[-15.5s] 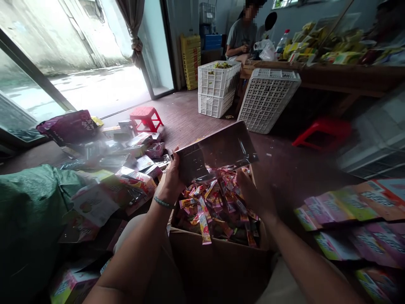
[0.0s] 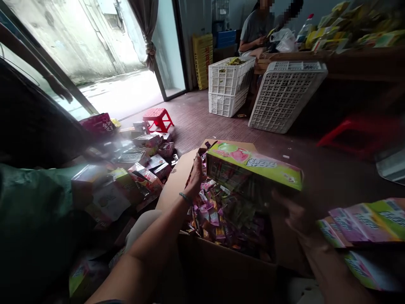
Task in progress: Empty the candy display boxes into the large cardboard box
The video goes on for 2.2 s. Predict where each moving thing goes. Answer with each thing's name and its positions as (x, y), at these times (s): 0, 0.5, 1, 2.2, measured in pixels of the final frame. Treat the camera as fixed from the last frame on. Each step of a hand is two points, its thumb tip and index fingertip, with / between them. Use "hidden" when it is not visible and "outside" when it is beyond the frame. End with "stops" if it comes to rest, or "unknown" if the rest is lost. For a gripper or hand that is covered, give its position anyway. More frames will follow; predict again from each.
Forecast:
green candy display box: (253, 173) (248, 166) (233, 166) (172, 145)
bunch of green candy packets: hidden (235, 204) (235, 204) (229, 197)
right hand: (267, 189)/(269, 176) (286, 171)/(271, 163) (263, 168)/(248, 165) (209, 198)/(212, 185)

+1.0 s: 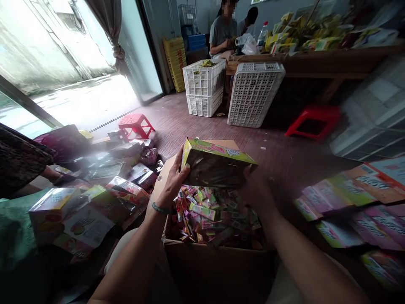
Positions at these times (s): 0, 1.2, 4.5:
green candy display box: (217, 164) (154, 151) hidden
bunch of green candy packets: (212, 211) (220, 195) (214, 204)
right hand: (245, 162)/(231, 161) (200, 199)/(201, 185) (203, 189)/(204, 182)

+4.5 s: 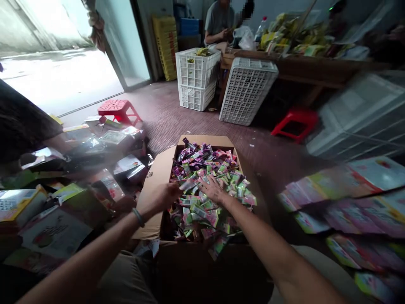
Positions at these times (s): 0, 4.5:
bunch of green candy packets: (210, 201) (228, 189)
left hand: (180, 193)/(178, 193) (197, 209)/(198, 189)
right hand: (200, 187)/(199, 179) (206, 234)/(199, 204)

